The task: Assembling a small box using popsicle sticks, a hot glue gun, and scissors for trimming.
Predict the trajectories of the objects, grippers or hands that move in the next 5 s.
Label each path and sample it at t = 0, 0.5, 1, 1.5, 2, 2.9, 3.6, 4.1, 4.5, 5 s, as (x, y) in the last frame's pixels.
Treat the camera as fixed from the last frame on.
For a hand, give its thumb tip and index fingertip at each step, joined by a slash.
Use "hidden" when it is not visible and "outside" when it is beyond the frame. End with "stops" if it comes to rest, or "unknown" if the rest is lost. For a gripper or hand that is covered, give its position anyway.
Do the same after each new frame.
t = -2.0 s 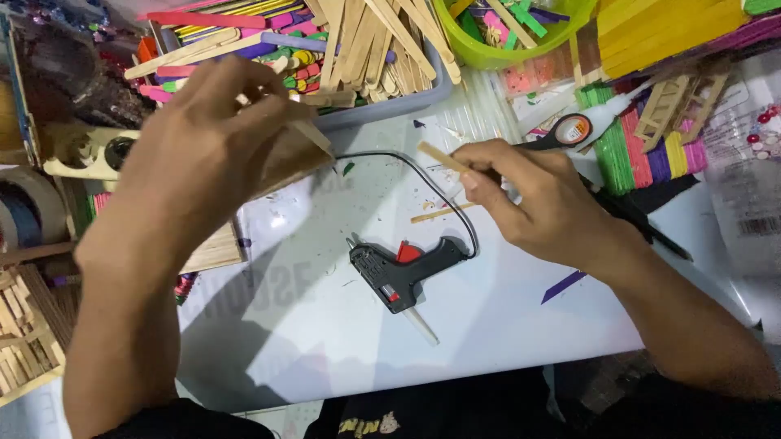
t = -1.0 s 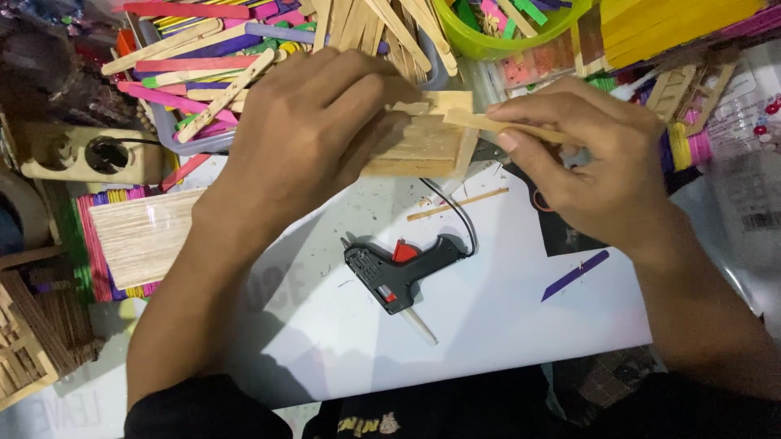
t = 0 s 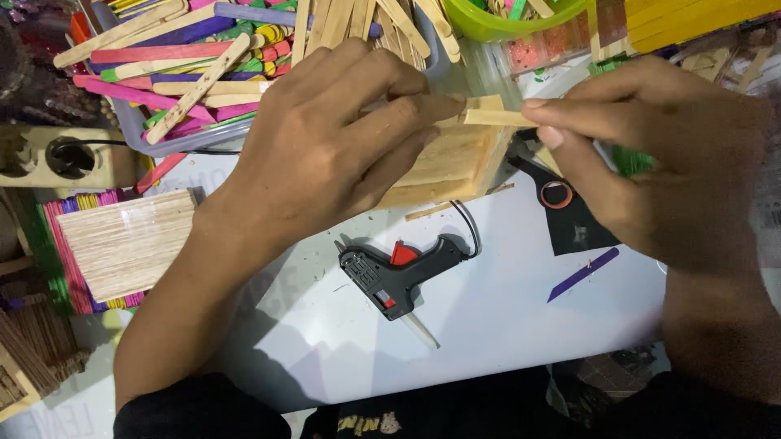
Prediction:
narrow plain wooden stick: (522, 119) (511, 116) (511, 118) (505, 120) (505, 120) (507, 119) (507, 122) stops
left hand: (436, 105)/(447, 105) (431, 98)/(445, 94) (431, 102)/(452, 90) (436, 99)/(456, 97) (441, 99)/(443, 105) (451, 108)/(446, 107) (446, 116)/(444, 100) (455, 103)/(456, 109) (462, 108)/(457, 109) (466, 109)/(466, 111)
right hand: (543, 120)/(533, 100) (524, 113)/(522, 102) (534, 111)/(522, 107) (532, 110)/(516, 109) (533, 113)/(514, 107) (534, 113)/(519, 99) (536, 115)/(519, 103) (537, 112)/(518, 106) (535, 114)/(519, 108) (536, 114)/(514, 111)

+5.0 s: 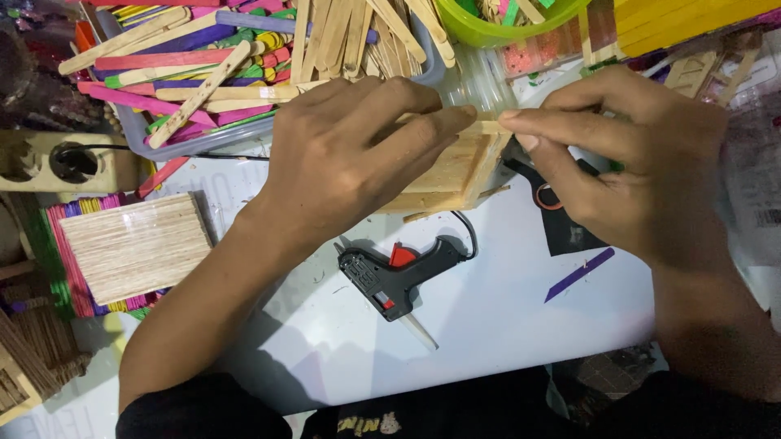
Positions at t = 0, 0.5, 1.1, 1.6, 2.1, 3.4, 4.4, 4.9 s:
shallow popsicle-stick box: (434, 171) (430, 178) (406, 183) (282, 166) (269, 172) (278, 297) (287, 297) (287, 297)
narrow plain wooden stick: (495, 127) (495, 129) (521, 129) (419, 82) (399, 91) (418, 273) (433, 273) (434, 274)
black hot glue gun: (381, 282) (381, 282) (381, 282) (381, 282) (374, 284) (541, 242) (494, 252) (491, 253)
left hand: (458, 112)/(458, 114) (454, 112)/(452, 121) (430, 114)/(426, 120) (296, 66)/(299, 73) (277, 74)/(257, 100) (347, 239)/(375, 245) (363, 237)/(379, 244) (363, 237)/(379, 243)
right hand: (527, 117)/(506, 114) (517, 120)/(502, 114) (598, 92)/(587, 88) (639, 132)/(636, 137) (411, 288)/(382, 254) (557, 277)/(509, 224) (510, 278)/(479, 218) (506, 278)/(477, 219)

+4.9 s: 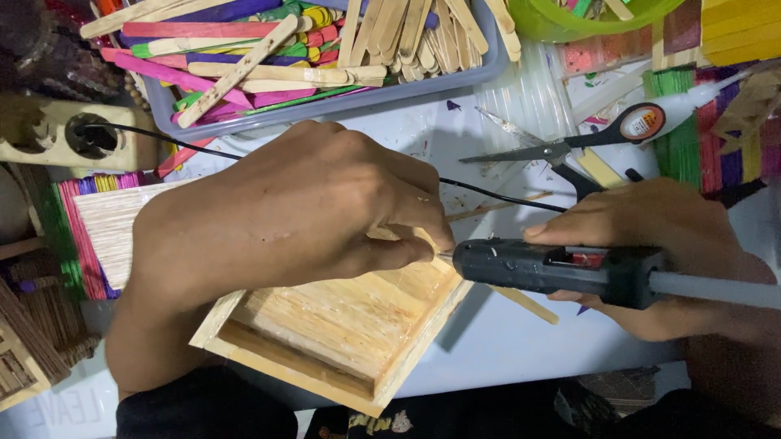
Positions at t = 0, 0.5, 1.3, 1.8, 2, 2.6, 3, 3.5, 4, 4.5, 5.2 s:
shallow popsicle-stick box: (338, 307) (334, 308) (329, 309) (322, 311) (320, 310) (317, 310) (315, 312) (315, 313) (318, 312) (327, 312) (336, 311)
narrow plain wooden stick: (503, 293) (511, 297) (532, 308) (455, 261) (454, 261) (454, 264) (453, 266) (454, 267) (455, 267) (530, 320) (514, 309)
black hot glue gun: (555, 270) (562, 274) (570, 283) (577, 285) (578, 289) (583, 291) (584, 292) (584, 293) (580, 293) (568, 291) (549, 285)
right hand: (555, 292)/(533, 229) (553, 294)/(536, 231) (561, 304)/(551, 260) (580, 308)/(545, 258) (603, 283)/(547, 254) (609, 300)/(552, 253) (615, 301)/(552, 253) (614, 292)/(553, 260) (606, 295)/(549, 258) (586, 303)/(541, 251) (546, 288)/(522, 236)

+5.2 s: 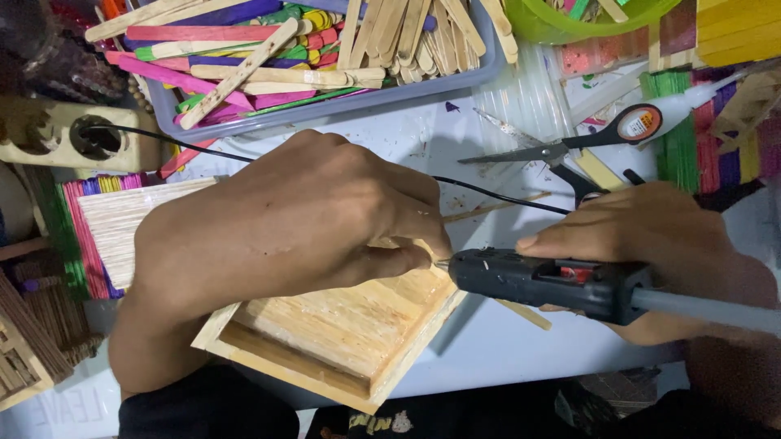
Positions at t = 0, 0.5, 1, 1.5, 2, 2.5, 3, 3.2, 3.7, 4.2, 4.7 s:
narrow plain wooden stick: (511, 306) (517, 309) (511, 306) (517, 310) (528, 315) (446, 262) (449, 265) (448, 265) (514, 311) (450, 268) (451, 269)
black hot glue gun: (545, 282) (544, 284) (544, 282) (551, 285) (556, 288) (558, 294) (564, 298) (563, 297) (569, 289) (563, 299) (566, 299)
right hand: (544, 286)/(520, 235) (559, 281)/(528, 241) (538, 286)/(519, 237) (557, 290)/(524, 241) (582, 290)/(539, 246) (565, 293)/(531, 255) (587, 296)/(536, 260) (581, 297)/(534, 256) (595, 292)/(542, 251) (582, 304)/(537, 255) (596, 293)/(539, 256)

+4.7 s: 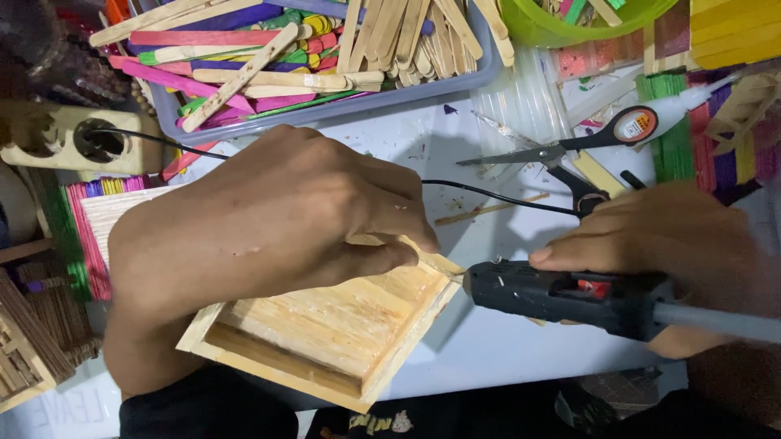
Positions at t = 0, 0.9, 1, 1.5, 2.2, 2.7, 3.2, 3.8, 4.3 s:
narrow plain wooden stick: (449, 266) (450, 268) (450, 268) (450, 270) (514, 313) (515, 313) (512, 309) stops
black hot glue gun: (564, 296) (571, 298) (573, 299) (576, 298) (550, 289) (560, 290) (566, 288) (556, 286) (552, 286)
right hand: (594, 291)/(537, 254) (601, 298)/(544, 251) (597, 304)/(545, 257) (612, 293)/(546, 251) (547, 284)/(518, 245) (572, 312)/(530, 250) (590, 325)/(538, 244) (574, 291)/(534, 239) (545, 303)/(527, 247)

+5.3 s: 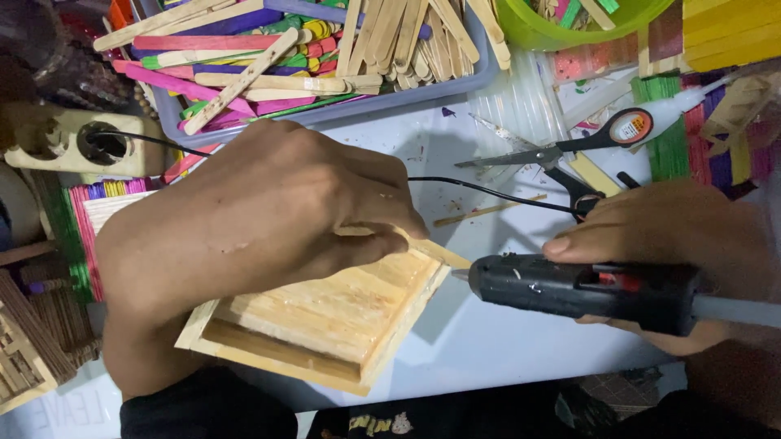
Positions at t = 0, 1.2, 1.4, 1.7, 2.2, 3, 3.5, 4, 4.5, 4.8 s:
shallow popsicle-stick box: (317, 302) (322, 308) (316, 305) (300, 303) (299, 330) (302, 396) (302, 377) (313, 346) (322, 338) (322, 337)
narrow plain wooden stick: (460, 262) (495, 294) (506, 294) (466, 260) (473, 300) (477, 390) (481, 366) (477, 322) (539, 353) hidden
black hot glue gun: (580, 289) (550, 274) (557, 273) (611, 248) (634, 221) (600, 163) (613, 209) (598, 317) (544, 320) (540, 316)
left hand: (401, 239)/(423, 242) (406, 246)/(428, 253) (398, 241)/(429, 243) (381, 232)/(398, 230) (393, 264)/(417, 258) (394, 341)/(402, 334) (399, 323)/(406, 312) (410, 276)/(422, 280) (410, 268)/(424, 280) (407, 264)/(420, 278)
right hand: (610, 305)/(546, 246) (544, 297)/(525, 233) (558, 300)/(535, 235) (604, 243)/(604, 269) (627, 241)/(639, 197) (598, 189)/(619, 120) (623, 215)/(573, 199) (626, 345)/(569, 269) (586, 315)/(520, 279) (573, 319)/(517, 278)

